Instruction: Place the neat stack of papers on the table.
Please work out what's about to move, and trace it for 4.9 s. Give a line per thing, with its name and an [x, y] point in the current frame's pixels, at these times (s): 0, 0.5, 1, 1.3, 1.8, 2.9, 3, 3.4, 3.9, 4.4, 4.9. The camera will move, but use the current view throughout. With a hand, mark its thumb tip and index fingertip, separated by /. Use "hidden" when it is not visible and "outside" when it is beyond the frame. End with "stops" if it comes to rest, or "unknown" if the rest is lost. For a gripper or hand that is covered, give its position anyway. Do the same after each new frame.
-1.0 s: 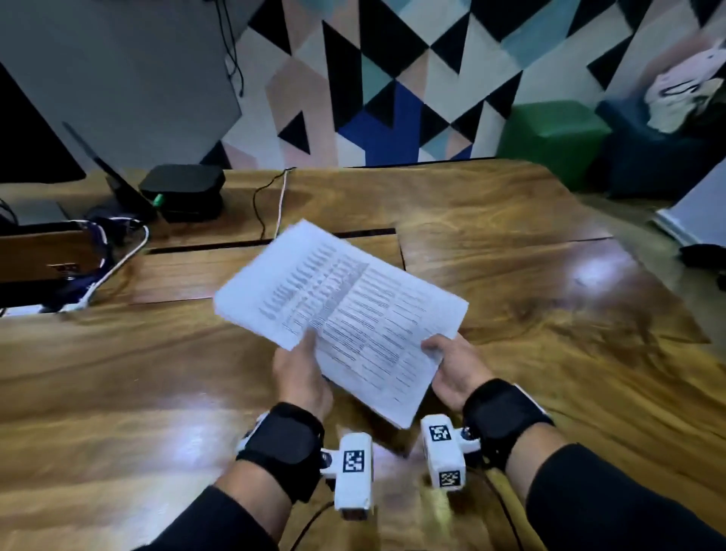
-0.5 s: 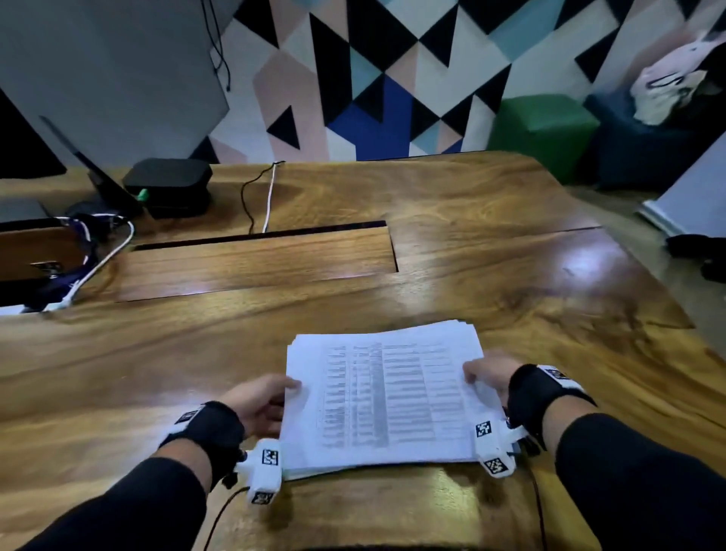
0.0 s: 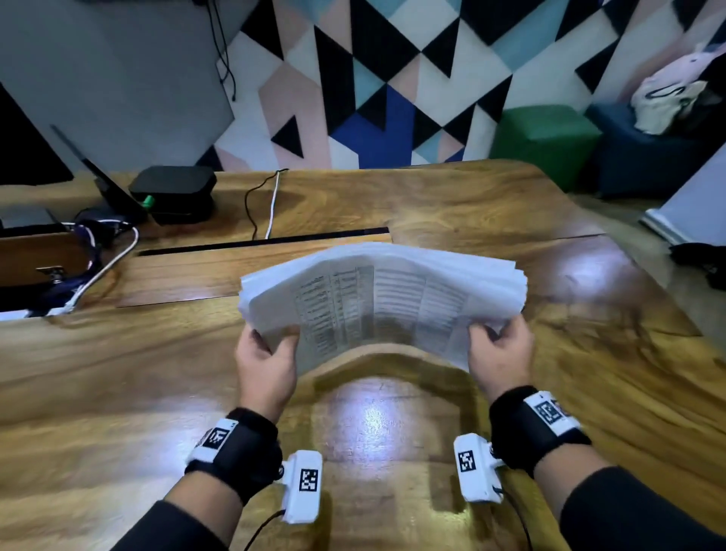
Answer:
stack of printed white papers: [382, 301] [380, 340] [379, 337] [381, 309] [375, 301] [376, 321] [373, 310] [366, 281] [383, 299] [384, 314] [374, 292]
left hand: [296, 328]/[284, 315] [261, 300]/[262, 328] [272, 326]/[270, 318] [276, 320]/[270, 314] [261, 321]/[255, 310] [279, 308]/[283, 302] [288, 282]/[299, 269] [274, 218]/[247, 172] [318, 307]/[322, 295] [316, 318]/[321, 311] [316, 304]/[320, 286]
right hand: [471, 321]/[477, 304] [482, 285]/[492, 302] [482, 309]/[493, 290] [486, 301]/[487, 290] [485, 297]/[489, 287] [475, 308]/[496, 279] [454, 283]/[495, 227] [423, 280]/[432, 293] [443, 311]/[436, 301] [444, 315]/[439, 314] [432, 301]/[425, 283]

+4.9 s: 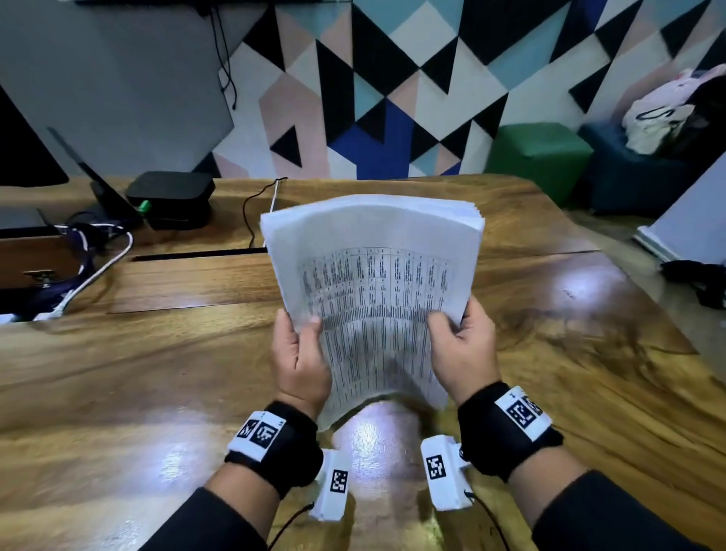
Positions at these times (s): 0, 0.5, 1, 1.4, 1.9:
stack of printed white papers: [374, 304] [378, 319] [384, 390] [384, 402] [385, 403]
left hand: [315, 315]/[320, 297] [305, 340]/[314, 324] [328, 382]/[337, 389] [322, 392]/[325, 399] [312, 414]/[317, 418]
right hand: [432, 314]/[427, 297] [446, 335]/[437, 320] [441, 373]/[435, 379] [438, 383]/[442, 390] [448, 398]/[451, 413]

